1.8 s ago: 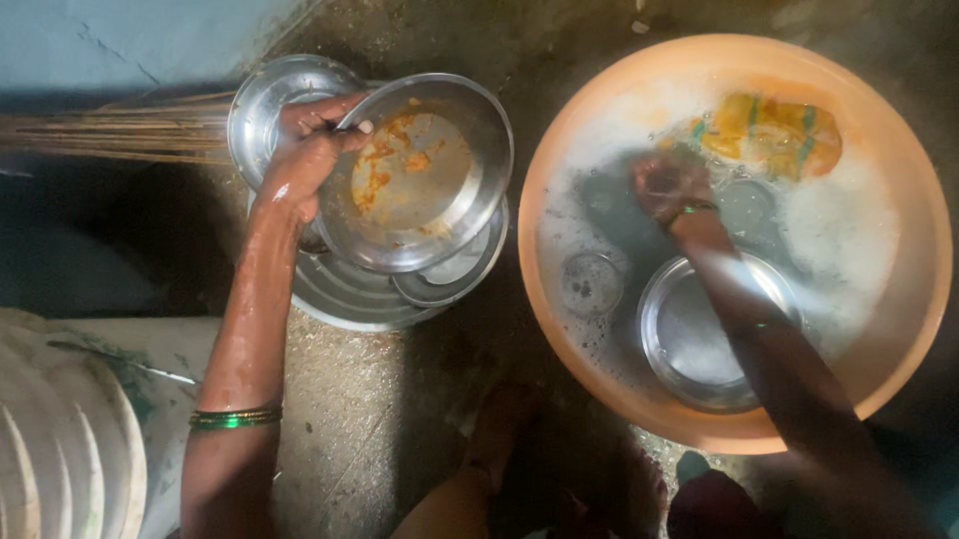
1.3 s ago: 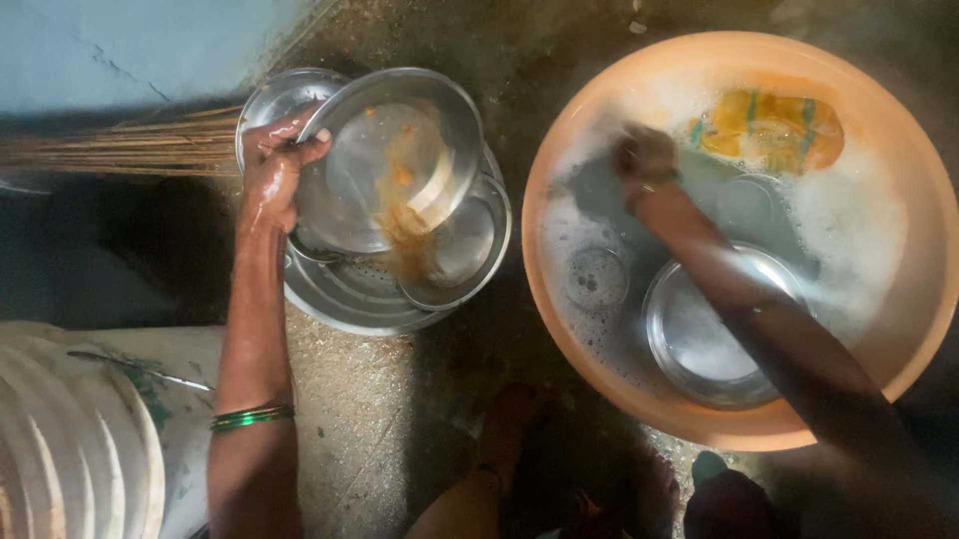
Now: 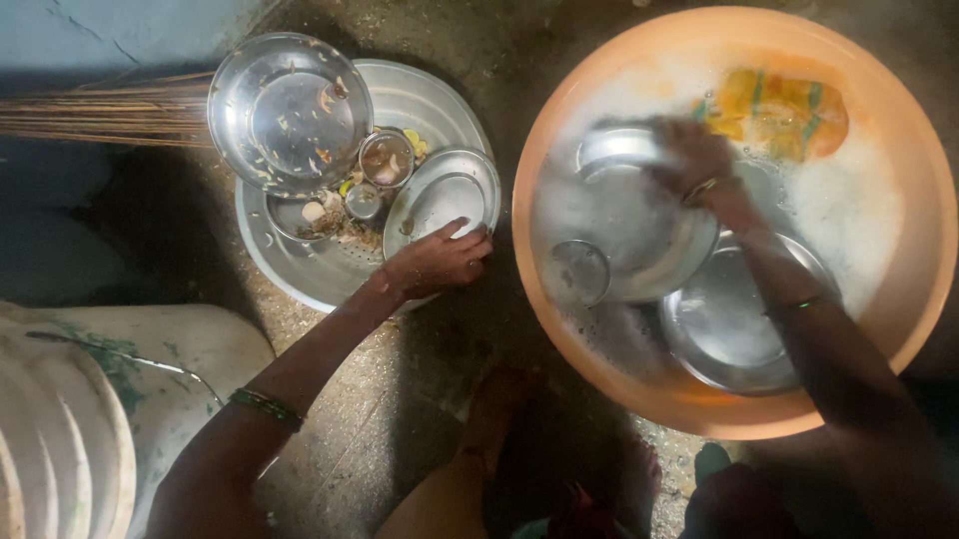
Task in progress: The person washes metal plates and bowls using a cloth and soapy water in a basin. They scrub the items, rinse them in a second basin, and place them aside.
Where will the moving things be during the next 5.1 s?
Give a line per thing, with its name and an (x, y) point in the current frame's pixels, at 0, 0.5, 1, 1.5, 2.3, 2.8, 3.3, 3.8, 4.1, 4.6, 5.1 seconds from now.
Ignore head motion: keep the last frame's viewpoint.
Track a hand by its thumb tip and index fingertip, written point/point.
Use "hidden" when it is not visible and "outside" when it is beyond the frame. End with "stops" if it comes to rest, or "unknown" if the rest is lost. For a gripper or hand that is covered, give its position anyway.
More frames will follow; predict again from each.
shallow steel plate: (442, 210) (416, 168) (408, 149) (421, 139) (658, 170) (620, 217) (624, 203) stops
small steel bowl: (387, 157) hidden hidden hidden (387, 156) (393, 160) (408, 173) (425, 200) (437, 207) (444, 203) (764, 177)
left hand: (459, 263)/(473, 260) (346, 160)/(362, 137) (358, 116)/(366, 94) (403, 127)/(422, 87) (420, 180)/(418, 161) (420, 183)/(418, 155) (407, 167)/(401, 143) (431, 191)/(426, 171) (423, 204)/(436, 184) (429, 209)/(435, 195) (426, 198)/(414, 185)
right hand: (643, 152)/(659, 111) (644, 189)/(659, 159) (505, 72)/(501, 68) (526, 70)/(526, 51) (644, 115)/(653, 95) (619, 177)/(611, 136) (604, 147)/(597, 129) (600, 111)/(582, 112) (504, 115)/(487, 123) (522, 165)/(506, 158) (606, 155)/(609, 155)

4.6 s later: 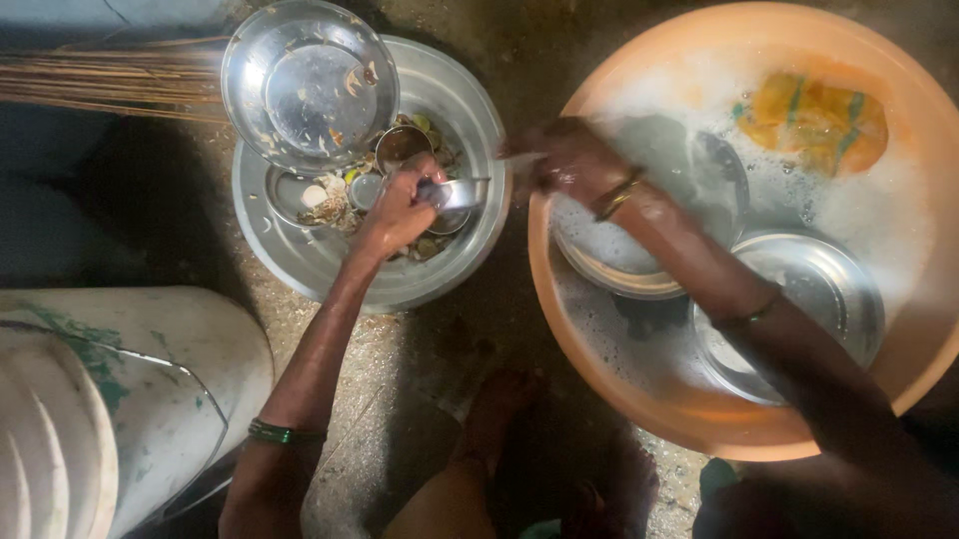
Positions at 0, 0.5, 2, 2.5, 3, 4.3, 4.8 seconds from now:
small steel bowl: (453, 195) (792, 192) stops
small steel bowl: (403, 150) (404, 152) hidden hidden hidden (697, 134) (697, 134)
small steel cup: (367, 190) (367, 190) hidden hidden hidden (381, 206) (385, 214)
left hand: (437, 201)/(444, 186) (433, 187)/(421, 172) (471, 143)/(477, 116) unknown
right hand: (537, 160)/(521, 151) (626, 154)/(628, 154) (606, 145)/(602, 140) (539, 151)/(536, 143) (544, 146)/(543, 137) (620, 136)/(615, 125) (634, 161)/(619, 130)

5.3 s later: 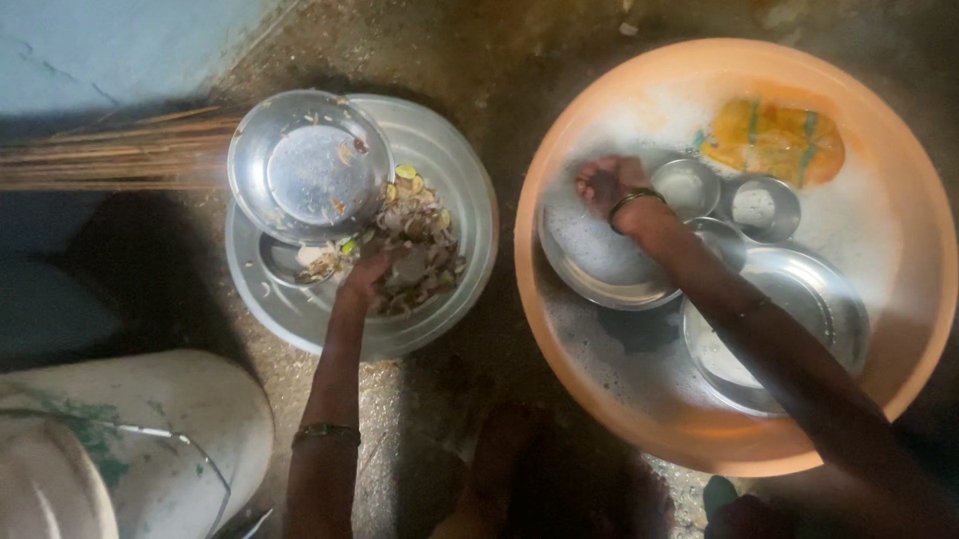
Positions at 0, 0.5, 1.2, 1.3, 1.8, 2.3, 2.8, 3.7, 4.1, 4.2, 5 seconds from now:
deep steel plate with food specks: (310, 166) (310, 166) (310, 166) (310, 166) (310, 166) (310, 166) (314, 174) (393, 186) (394, 160) (388, 182) (391, 210)
small steel cup: (402, 264) (424, 217) (603, 170) (626, 167) (731, 152) stops
wide shallow steel bowl: (297, 256) (297, 256) (297, 256) (297, 256) (290, 258) (415, 200) (529, 223) (668, 247) stops
left hand: (414, 247)/(407, 236) (415, 270)/(421, 248) (340, 238)/(309, 230) (299, 267)/(255, 251) (279, 250)/(251, 256) (392, 204)/(401, 189) (334, 193)/(315, 180) (353, 162)/(370, 134) (306, 155)/(300, 120) (311, 164)/(298, 131) (358, 196)/(378, 166)
right hand: (584, 150)/(573, 149) (597, 161)/(591, 155) (574, 180)/(564, 168) (620, 179)/(611, 168) (637, 148)/(620, 155) (460, 187)/(443, 157) (566, 215)/(571, 202) (490, 113)/(472, 114) (479, 177)/(479, 159) (461, 219)/(454, 198) (613, 111)/(615, 119)

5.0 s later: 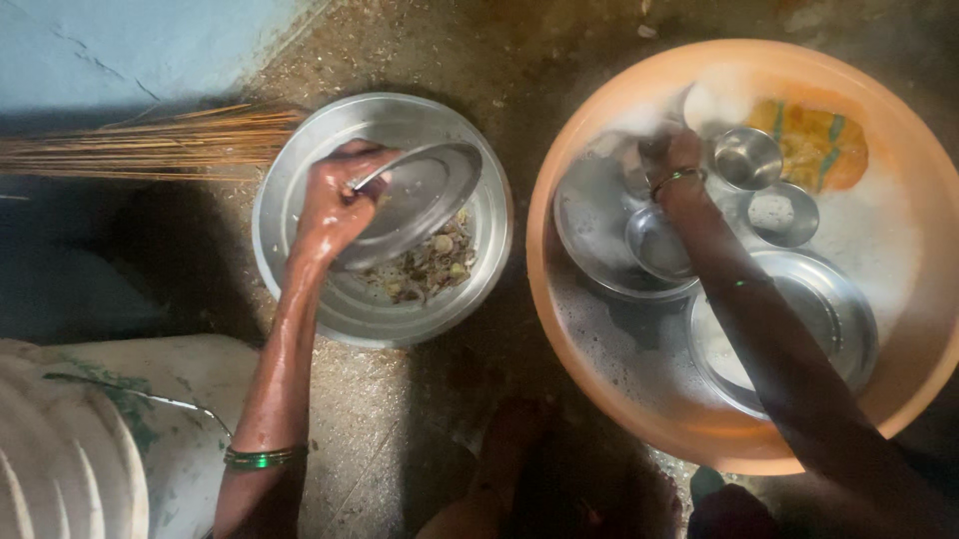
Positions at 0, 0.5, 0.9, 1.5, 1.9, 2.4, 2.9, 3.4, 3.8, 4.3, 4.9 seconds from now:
deep steel plate with food specks: (408, 204) (428, 201) (402, 217) (403, 192) (427, 177) (575, 199) (633, 250) (611, 249) (603, 242) (639, 254) (666, 269)
yellow and green cloth: (809, 142) (809, 142) (809, 142) (809, 142) (809, 142) (757, 140) (938, 219) (785, 267) (806, 267) (635, 262) (639, 270)
left hand: (377, 190)/(397, 161) (415, 223)/(422, 215) (379, 238)/(381, 231) (349, 174)/(357, 153) (372, 165)/(368, 134) (505, 149)/(499, 141) (573, 228)/(565, 193) (571, 201)/(551, 191) (573, 190)/(552, 181) (573, 204)/(565, 208) (596, 213)/(600, 220)
right hand: (629, 112)/(631, 120) (533, 164)/(515, 162) (611, 139)/(604, 140) (615, 137)/(608, 134) (632, 146)/(621, 110) (761, 168)/(754, 125) outside (762, 241)/(775, 217) (796, 245)/(814, 216) (586, 287)/(615, 238) (612, 261)/(647, 216)

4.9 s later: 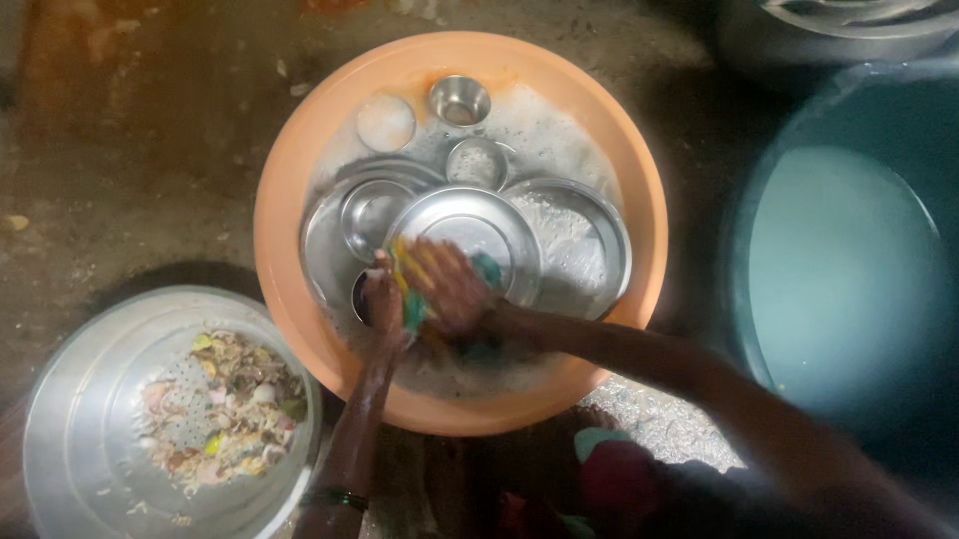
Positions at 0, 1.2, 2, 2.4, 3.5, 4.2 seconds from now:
deep steel plate with food specks: (465, 258) (429, 267) (363, 284) (344, 299) (428, 281) (435, 259)
yellow and green cloth: (437, 281) (471, 230) (504, 268) (502, 247) (481, 198) (546, 189)
left hand: (384, 254)/(398, 251) (373, 267)/(373, 262) (270, 319)/(277, 315) (256, 315)/(266, 312) (380, 295)/(383, 296) (379, 292)/(377, 274)
right hand: (420, 286)/(408, 237) (434, 262)/(431, 193) (483, 302)/(475, 260) (488, 279)/(463, 233) (464, 170)/(454, 163) (516, 182)/(514, 163)

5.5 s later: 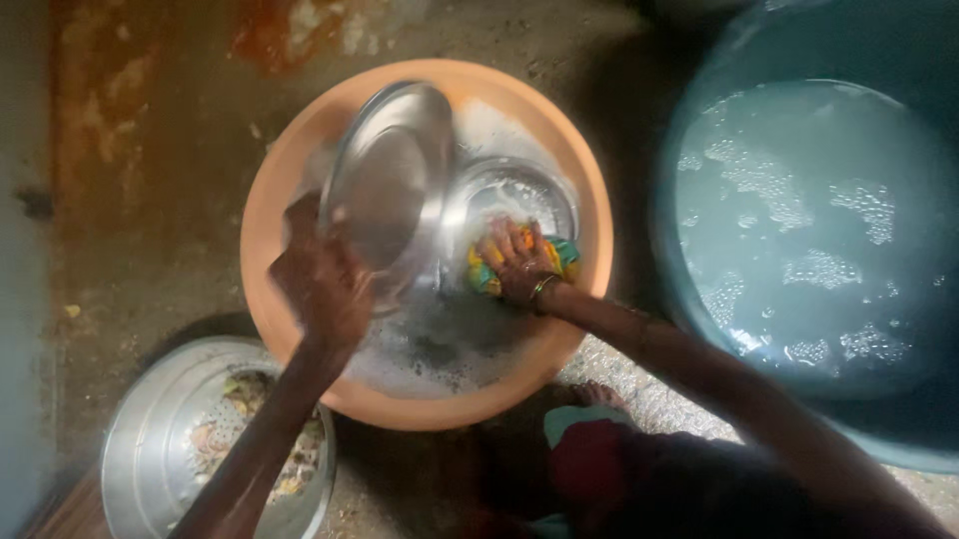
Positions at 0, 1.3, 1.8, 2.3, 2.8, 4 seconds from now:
deep steel plate with food specks: (387, 195) (877, 201) stops
round shiny steel plate: (509, 225) (476, 256) (439, 253) (391, 250) (437, 214) (506, 237)
yellow and green cloth: (517, 259) (457, 242) (466, 300) (531, 213) (432, 253) (520, 193)
left hand: (344, 219)/(330, 201) (413, 279)/(415, 276) (380, 280)/(393, 275) (338, 296)/(338, 272) (395, 272)/(398, 249) (457, 265)/(455, 259)
right hand: (501, 282)/(485, 251) (443, 273)/(413, 227) (452, 329)/(429, 296) (508, 237)/(504, 197) (435, 261)/(424, 223) (483, 177)/(479, 177)

